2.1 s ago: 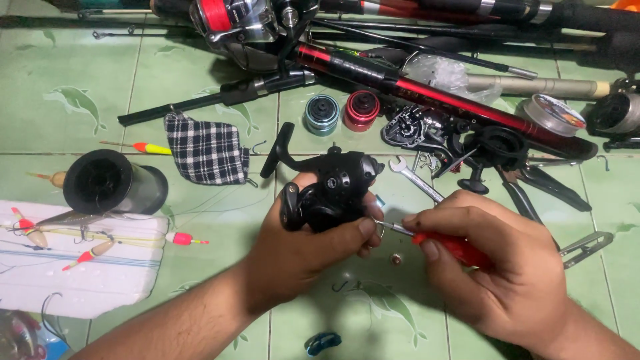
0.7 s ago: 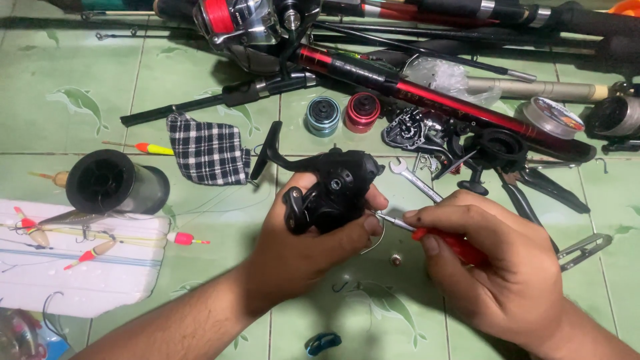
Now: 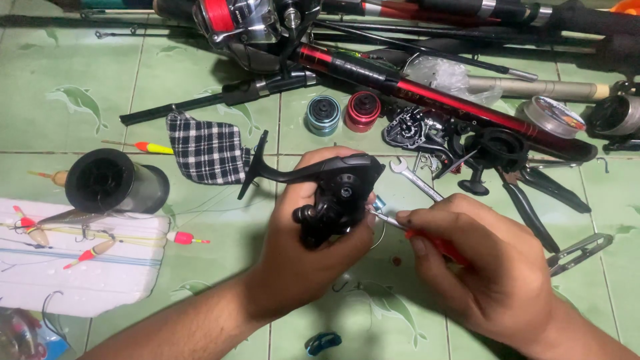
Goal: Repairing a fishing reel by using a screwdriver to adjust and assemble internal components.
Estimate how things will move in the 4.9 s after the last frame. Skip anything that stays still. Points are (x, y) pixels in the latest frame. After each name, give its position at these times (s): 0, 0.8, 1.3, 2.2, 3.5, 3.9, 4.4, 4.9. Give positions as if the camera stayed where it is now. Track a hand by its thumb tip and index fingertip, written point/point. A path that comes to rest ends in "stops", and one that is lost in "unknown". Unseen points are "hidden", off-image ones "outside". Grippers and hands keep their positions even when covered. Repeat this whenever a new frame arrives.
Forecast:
black fishing reel body: (332, 195) (334, 197) (335, 199) (347, 205) (318, 190) (318, 189) (314, 186) (312, 185)
orange-handled screwdriver: (427, 238) (426, 238) (425, 239) (433, 228) (406, 214) (408, 209) (402, 210) (397, 206)
left hand: (368, 222)/(363, 160) (367, 225)/(364, 166) (369, 226)/(366, 166) (377, 253)/(374, 166) (325, 202)/(347, 153) (325, 201)/(345, 151) (322, 199)/(340, 145) (321, 192)/(335, 140)
right hand: (420, 249)/(406, 223) (414, 248)/(401, 222) (411, 247)/(399, 222) (432, 247)/(416, 228) (420, 231)/(421, 213) (424, 213)/(418, 223) (401, 241)/(405, 203) (404, 232)/(404, 207)

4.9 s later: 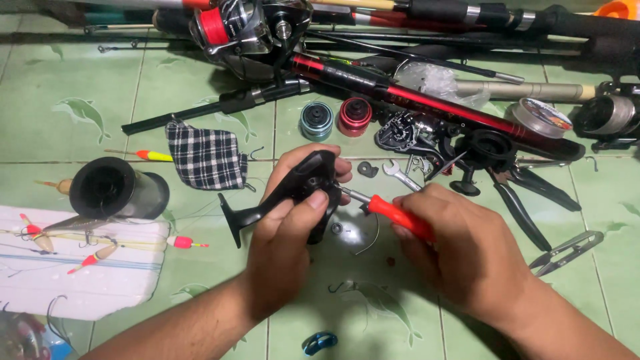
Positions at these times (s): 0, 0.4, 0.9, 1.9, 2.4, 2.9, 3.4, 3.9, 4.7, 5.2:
black fishing reel body: (308, 192) (312, 195) (316, 197) (320, 196) (318, 199) (323, 204) (321, 204) (329, 214) (327, 206) (334, 205)
orange-handled screwdriver: (392, 212) (392, 210) (388, 207) (384, 215) (386, 214) (392, 217) (387, 216) (385, 224) (403, 224) (386, 218)
left hand: (317, 199)/(329, 149) (290, 188)/(335, 155) (300, 194)/(340, 158) (304, 191)/(344, 157) (303, 191)/(344, 161) (309, 196)/(351, 169) (297, 196)/(351, 168) (323, 213)/(362, 184) (311, 193)/(357, 175) (328, 204)/(364, 175)
right hand: (399, 237)/(398, 213) (395, 225)/(391, 216) (409, 202)/(386, 221) (386, 220)/(383, 206) (393, 227)/(387, 211) (397, 216)/(383, 229) (393, 226)/(386, 201) (392, 227)/(375, 245) (395, 229)/(390, 226) (389, 223)/(382, 225)

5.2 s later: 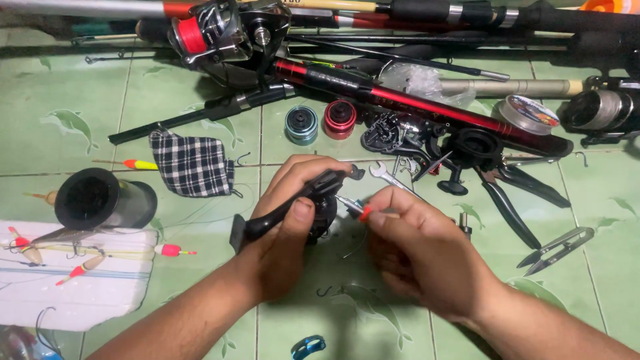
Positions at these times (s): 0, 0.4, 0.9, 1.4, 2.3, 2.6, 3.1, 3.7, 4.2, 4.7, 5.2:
black fishing reel body: (315, 204) (318, 206) (320, 205) (323, 205) (329, 211) (332, 213) (329, 203) (329, 203) (324, 213) (324, 207) (335, 222)
orange-handled screwdriver: (373, 215) (383, 227) (371, 223) (399, 205) (391, 210) (398, 209) (386, 211) (389, 201) (404, 189) (391, 227) (395, 214)
left hand: (305, 203)/(347, 172) (301, 199)/(346, 176) (309, 197)/(349, 177) (302, 168)/(367, 173) (310, 186)/(361, 179) (317, 183)/(371, 184) (307, 178)/(357, 169) (309, 178)/(361, 176) (297, 181)/(356, 185) (305, 180)/(354, 176) (316, 192)/(368, 194)
right hand: (376, 220)/(369, 222) (375, 233)/(367, 235) (375, 216)/(378, 228) (373, 214)/(360, 197) (365, 221)/(359, 214) (374, 217)/(371, 222) (357, 225)/(358, 208) (365, 215)/(363, 199) (383, 194)/(373, 179) (358, 237)/(362, 232) (376, 221)/(359, 212)

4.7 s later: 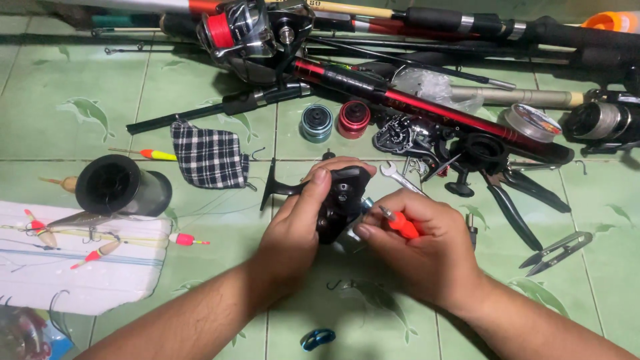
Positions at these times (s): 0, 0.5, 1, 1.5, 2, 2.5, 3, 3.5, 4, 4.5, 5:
black fishing reel body: (338, 200) (345, 216) (341, 210) (338, 204) (332, 191) (341, 196) (317, 173) (338, 173) (336, 173) (359, 193) (366, 216)
orange-handled screwdriver: (399, 223) (402, 211) (405, 215) (399, 204) (405, 225) (395, 237) (406, 205) (388, 211) (387, 216) (415, 230) (412, 229)
left hand: (321, 173)/(367, 171) (331, 185)/(380, 189) (324, 183)/(371, 186) (320, 181)/(365, 179) (319, 178)/(342, 135) (351, 196)/(360, 142) (309, 162)/(333, 132) (320, 165)/(344, 172) (305, 149)/(350, 169) (331, 177)/(367, 189) (344, 209)/(378, 208)
right hand: (366, 232)/(371, 227) (383, 217)/(367, 208) (370, 221)/(375, 222) (376, 211)/(366, 208) (370, 237)/(372, 200) (366, 244)/(367, 205) (392, 218)/(402, 209) (382, 221)/(372, 203) (378, 226)/(366, 210) (393, 238)/(388, 208) (392, 239)/(383, 213)

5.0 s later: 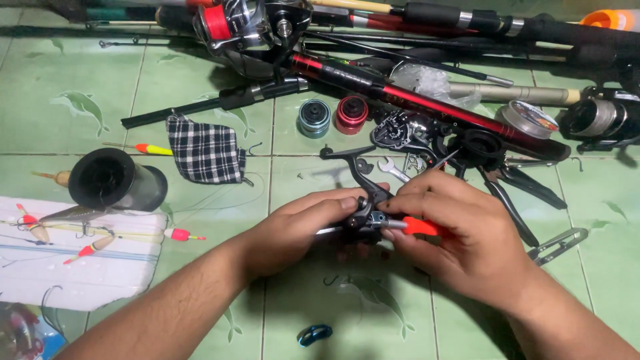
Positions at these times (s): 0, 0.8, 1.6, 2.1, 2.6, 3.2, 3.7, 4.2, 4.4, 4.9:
black fishing reel body: (366, 212) (369, 217) (365, 230) (365, 229) (372, 216) (370, 237) (367, 234) (367, 227) (368, 225) (370, 220)
orange-handled screwdriver: (413, 226) (423, 219) (419, 238) (422, 247) (424, 246) (416, 251) (433, 273) (427, 264) (423, 257) (419, 249)
left hand: (345, 205)/(378, 204) (353, 201)/(383, 220) (353, 198)/(377, 244) (351, 212)/(380, 230) (373, 273)/(387, 189) (384, 304)/(382, 180) (393, 294)/(366, 172) (389, 284)/(372, 164) (385, 285)/(377, 165) (367, 258)/(384, 239)
right hand: (392, 236)/(383, 209) (394, 235)/(396, 223) (402, 255)/(384, 228) (388, 261)/(389, 235) (390, 253)/(396, 237) (402, 277)/(387, 192) (398, 276)/(404, 243) (395, 275)/(392, 248) (392, 275)/(390, 245) (397, 271)/(388, 242)

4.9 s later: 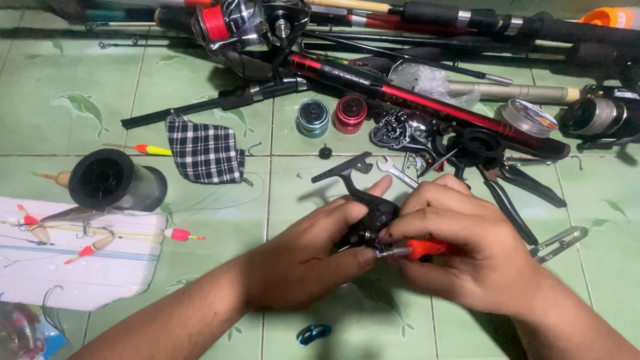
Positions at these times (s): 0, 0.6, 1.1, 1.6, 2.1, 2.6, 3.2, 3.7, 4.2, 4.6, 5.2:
black fishing reel body: (370, 218) (369, 223) (368, 225) (366, 218) (367, 216) (356, 208) (359, 234) (354, 194) (335, 235) (330, 252) (320, 228)
orange-handled screwdriver: (419, 248) (397, 251) (408, 248) (404, 240) (391, 249) (410, 262) (407, 239) (427, 194) (426, 234) (415, 252) (395, 268)
left hand: (367, 257)/(384, 238) (362, 241)/(374, 253) (356, 232)/(369, 248) (356, 234)/(387, 210) (353, 225)/(363, 237) (347, 261)/(373, 178) (374, 297)/(365, 174) (365, 227)/(354, 135) (382, 258)/(372, 209) (376, 269)/(361, 231) (356, 229)/(351, 218)
right hand: (398, 269)/(388, 241) (398, 273)/(378, 236) (395, 274)/(390, 243) (382, 259)/(380, 228) (370, 263)/(372, 221) (385, 262)/(384, 223) (391, 269)/(360, 202) (399, 210)/(395, 166) (395, 241)/(388, 210) (389, 267)/(376, 222) (376, 271)/(376, 244)

